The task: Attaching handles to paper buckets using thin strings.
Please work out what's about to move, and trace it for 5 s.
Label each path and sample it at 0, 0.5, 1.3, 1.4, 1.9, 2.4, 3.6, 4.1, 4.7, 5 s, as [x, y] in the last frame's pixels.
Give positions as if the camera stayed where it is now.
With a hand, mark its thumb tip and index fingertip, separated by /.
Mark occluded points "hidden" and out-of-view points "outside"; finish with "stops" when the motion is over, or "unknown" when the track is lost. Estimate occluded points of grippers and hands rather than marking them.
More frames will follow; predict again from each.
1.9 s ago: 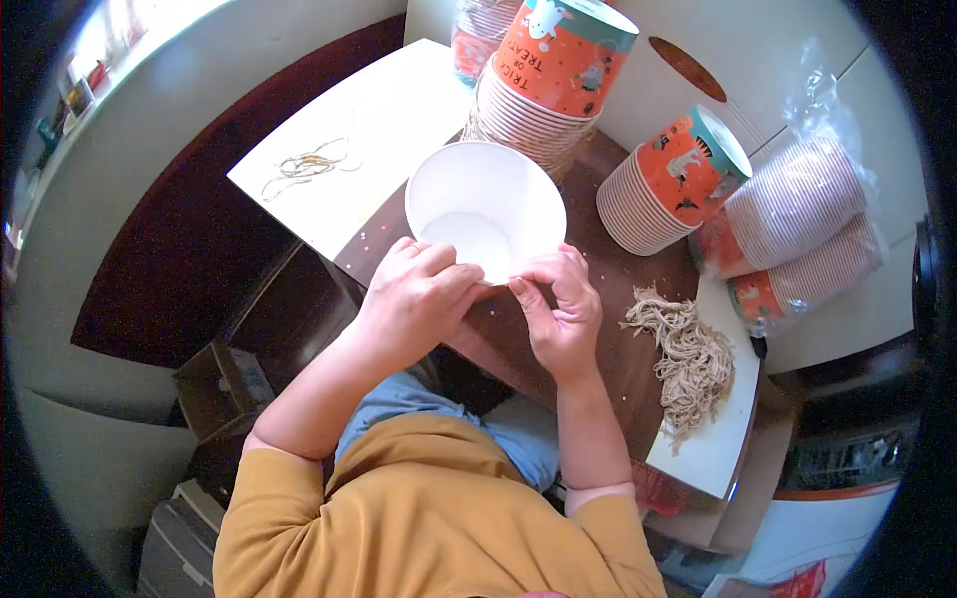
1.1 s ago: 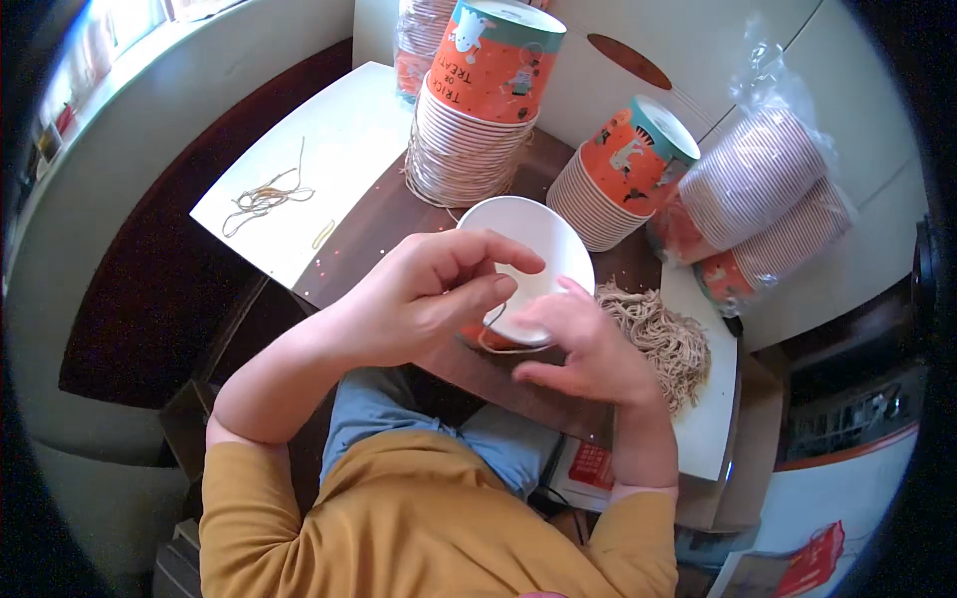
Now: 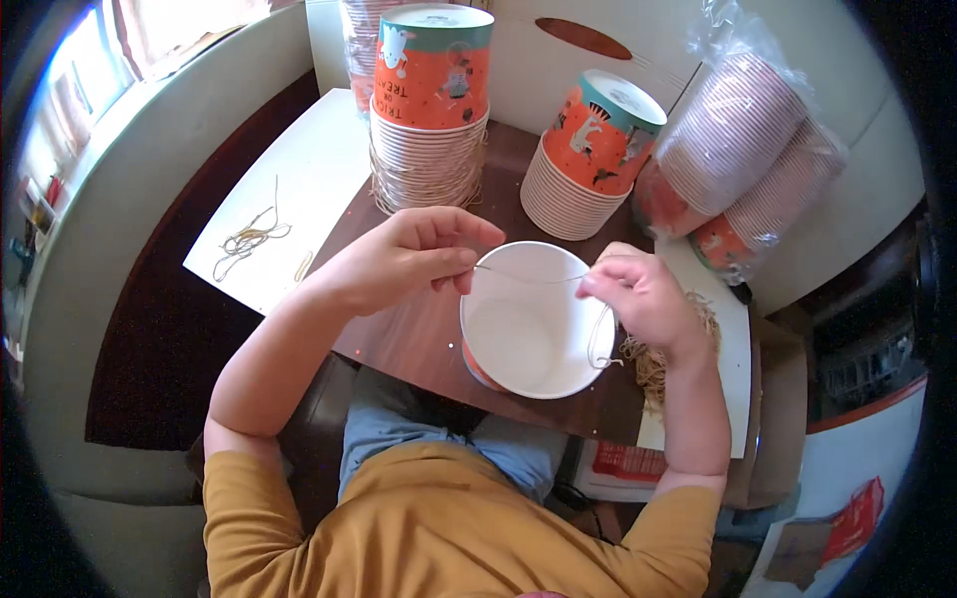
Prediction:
orange paper bucket with white inside: [534, 321] [534, 321] [480, 335] [482, 339] [531, 341] [535, 345] [533, 343] [530, 350] [538, 343] [536, 340]
thin beige string: [576, 280] [533, 275] [544, 339] [548, 345] [536, 314] [505, 317] [488, 364] [464, 333] [486, 336] [489, 335]
left hand: [476, 253]/[499, 245] [484, 255]/[493, 222] [450, 261]/[444, 259] [452, 267]/[450, 265] [455, 315]/[466, 302] [451, 322]/[459, 307] [458, 349]/[468, 347] [454, 343]/[463, 345] [463, 326]/[466, 333] [464, 343]/[465, 340]
right hand: [585, 284]/[585, 290] [526, 272]/[524, 259] [547, 302]/[548, 306] [547, 301]/[547, 299] [536, 317]/[540, 312] [499, 316]/[505, 320] [499, 396]/[509, 375] [530, 329]/[531, 313] [488, 354]/[492, 345] [500, 350]/[505, 348]

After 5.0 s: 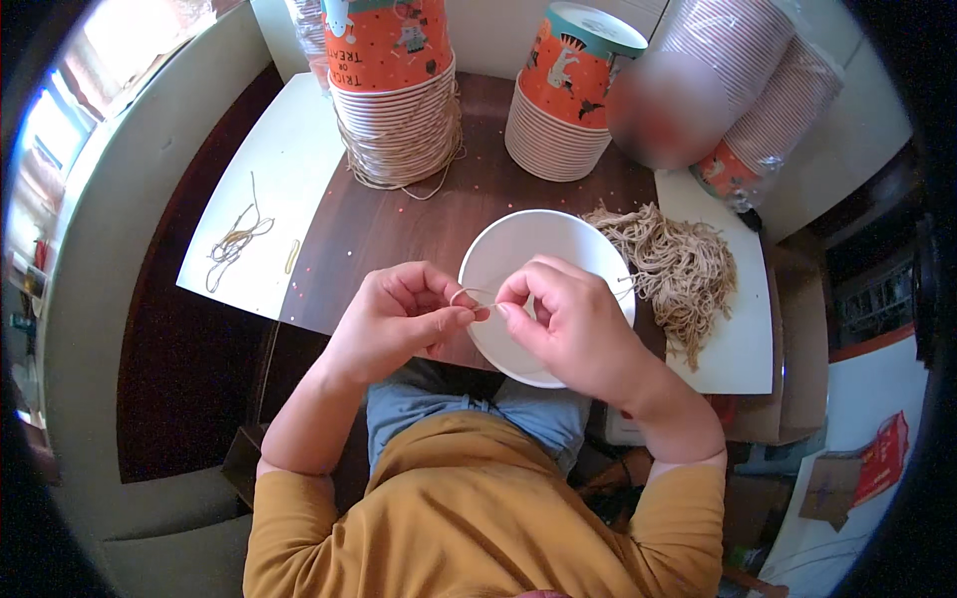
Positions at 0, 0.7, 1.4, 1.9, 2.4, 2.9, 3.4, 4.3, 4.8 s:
orange paper bucket with white inside: [543, 295] [513, 292] [511, 240] [505, 251] [502, 247] [481, 241] [419, 239] [405, 229] [393, 229]
thin beige string: [490, 296] [483, 301] [513, 263] [494, 290] [499, 283] [471, 283] [423, 263] [391, 257] [390, 250]
left hand: [465, 309]/[465, 305] [429, 307]/[421, 298] [472, 312]/[473, 296] [476, 340]/[470, 327] [461, 336]/[468, 321] [435, 338]/[442, 325] [424, 338]/[418, 332] [408, 329]/[398, 322] [408, 325]/[401, 319]
right hand: [505, 311]/[510, 308] [476, 381]/[491, 353] [494, 315]/[503, 302] [503, 339]/[514, 332] [493, 337]/[504, 328] [476, 331]/[480, 324] [434, 330]/[433, 315] [432, 320]/[415, 307] [427, 326]/[408, 308]

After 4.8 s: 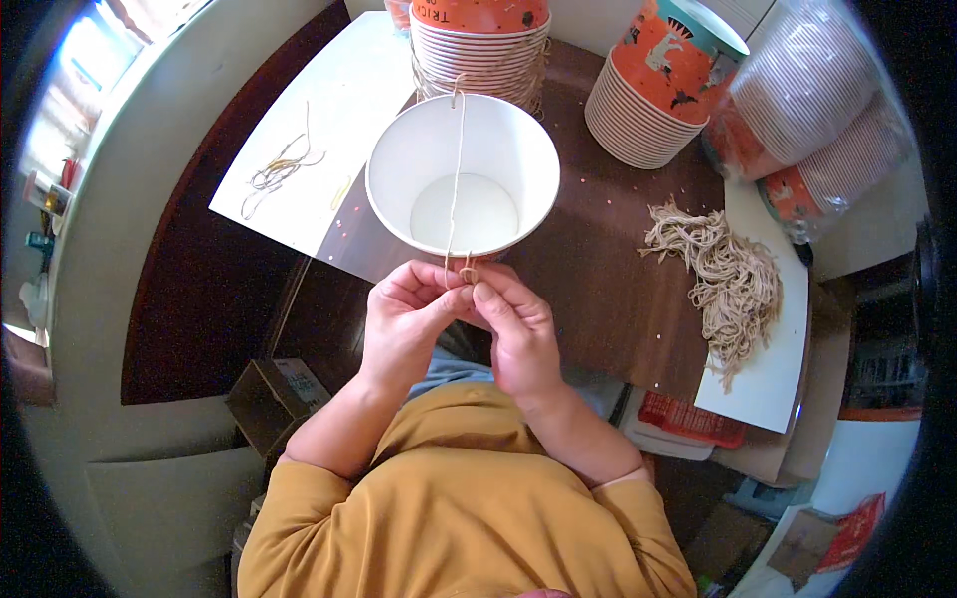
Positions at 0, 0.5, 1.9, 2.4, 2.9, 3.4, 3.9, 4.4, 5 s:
orange paper bucket with white inside: [462, 179] [463, 179] [436, 184] [428, 183] [425, 187] [429, 190] [427, 188] [428, 187] [420, 203]
thin beige string: [455, 202] [454, 204] [439, 209] [429, 209] [420, 209] [418, 208] [415, 209] [411, 206] [401, 222]
left hand: [461, 287]/[453, 279] [461, 289]/[452, 288] [445, 299]/[441, 294] [427, 299]/[425, 292] [422, 295]/[419, 286] [420, 290]/[416, 286] [427, 291]/[423, 285] [419, 290]/[419, 280] [409, 309]/[422, 313]
right hand: [480, 291]/[462, 268] [473, 288]/[478, 277] [478, 262]/[456, 271] [459, 264]/[438, 270] [476, 261]/[455, 259] [485, 252]/[473, 260] [462, 287]/[467, 267] [472, 282]/[471, 271] [437, 315]/[436, 303]

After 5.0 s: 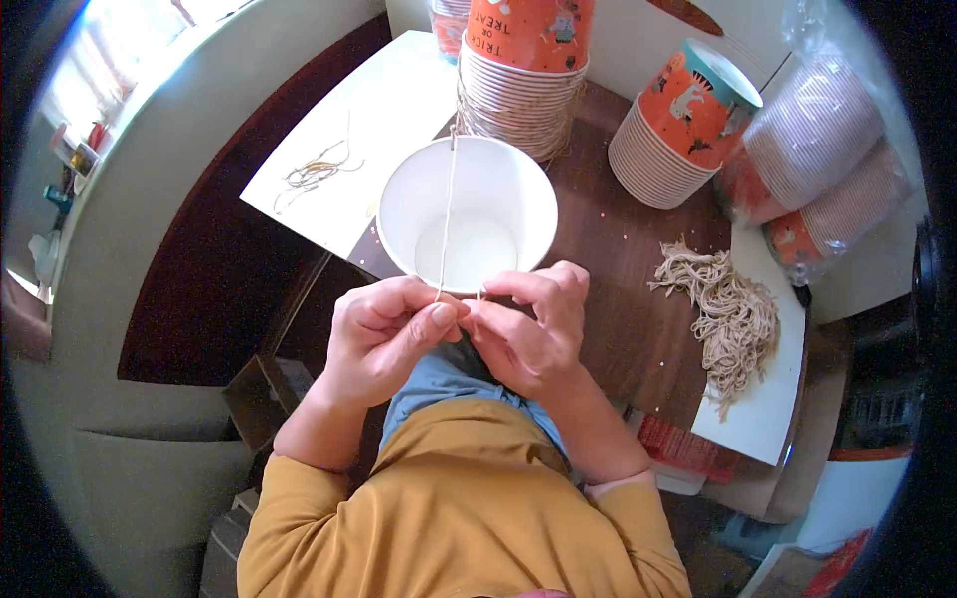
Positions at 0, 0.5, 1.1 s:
orange paper bucket with white inside: [467, 217] [504, 217] [453, 189]
thin beige string: [447, 232] [470, 211] [492, 311]
left hand: [449, 310]/[458, 316] [388, 272]/[409, 299] [449, 399]/[494, 366]
right hand: [468, 321]/[471, 309] [487, 318]/[491, 291] [502, 126]/[500, 113]

